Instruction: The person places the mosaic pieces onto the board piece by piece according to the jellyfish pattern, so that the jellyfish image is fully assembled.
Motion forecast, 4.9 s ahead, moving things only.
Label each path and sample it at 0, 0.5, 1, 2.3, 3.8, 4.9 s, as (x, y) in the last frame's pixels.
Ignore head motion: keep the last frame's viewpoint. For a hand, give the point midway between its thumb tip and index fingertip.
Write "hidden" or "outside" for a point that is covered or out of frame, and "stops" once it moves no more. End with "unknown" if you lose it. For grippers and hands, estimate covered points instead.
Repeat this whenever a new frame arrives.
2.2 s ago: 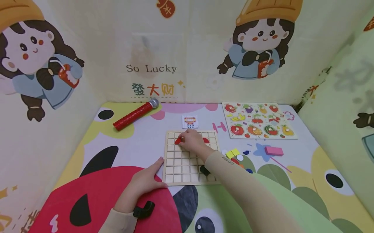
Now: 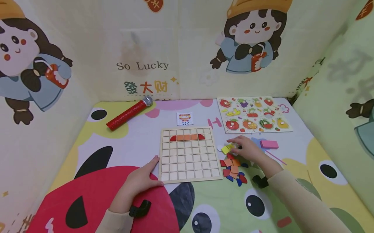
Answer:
yellow square piece: (226, 150) (225, 150) (225, 149) (203, 142) stops
right hand: (229, 147) (227, 151) (226, 150) (204, 144) (218, 135) (230, 156)

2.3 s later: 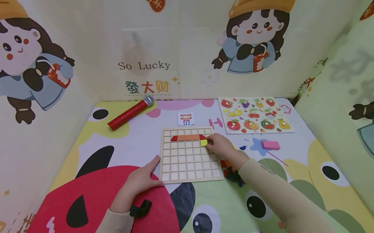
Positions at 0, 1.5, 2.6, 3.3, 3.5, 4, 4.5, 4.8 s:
right hand: (205, 144) (219, 136) (231, 157) (228, 159) (228, 159) (230, 158) (229, 156) (228, 153)

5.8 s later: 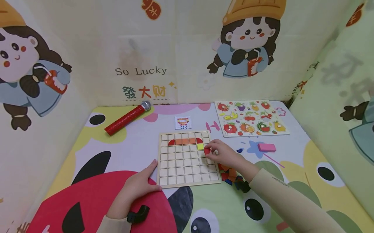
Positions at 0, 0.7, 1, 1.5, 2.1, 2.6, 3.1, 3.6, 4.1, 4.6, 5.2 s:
orange square piece: hidden hidden hidden hidden hidden hidden (234, 166) (234, 166) (234, 166) (234, 166) (230, 156)
right hand: (205, 154) (200, 156) (200, 158) (200, 157) (199, 156) (201, 155) (223, 144) (237, 153) (232, 166) (235, 168) (231, 159)

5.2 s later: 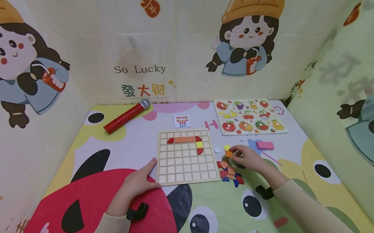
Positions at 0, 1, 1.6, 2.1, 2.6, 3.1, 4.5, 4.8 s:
orange square piece: (228, 154) (193, 150) stops
orange square piece: (231, 171) (231, 171) (231, 171) (231, 171) (231, 171) (231, 171) (220, 155) (203, 148)
right hand: (230, 157) (194, 152) (194, 153) (193, 154) (212, 146) (233, 170) (220, 158) (203, 150)

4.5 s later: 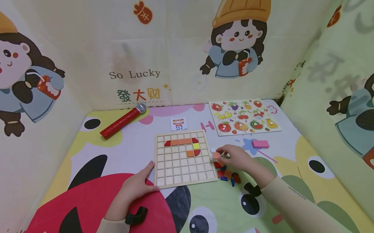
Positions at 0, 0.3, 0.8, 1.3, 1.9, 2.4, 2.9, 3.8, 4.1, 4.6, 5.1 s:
orange square piece: (216, 155) (200, 148) (184, 148) (183, 153) stops
orange square piece: (221, 164) (221, 164) (221, 164) (221, 164) (221, 164) (221, 164) (221, 164) (222, 162) (212, 154) (181, 149) (175, 151)
right hand: (217, 158) (200, 150) (185, 150) (182, 154) (183, 155) (183, 155) (214, 148) (223, 164) (212, 158) (182, 150) (176, 153)

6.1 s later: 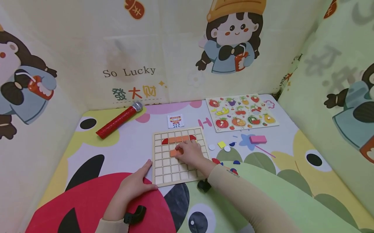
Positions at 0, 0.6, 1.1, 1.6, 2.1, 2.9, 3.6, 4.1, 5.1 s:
red quarter-circle piece: (234, 172) (234, 172) (234, 172) (234, 172) (234, 172) (234, 172) (233, 165) (233, 157) (216, 152)
right hand: (175, 155) (188, 145) (226, 155) (228, 166) (230, 160) (233, 165) (234, 169) (231, 157) (214, 154)

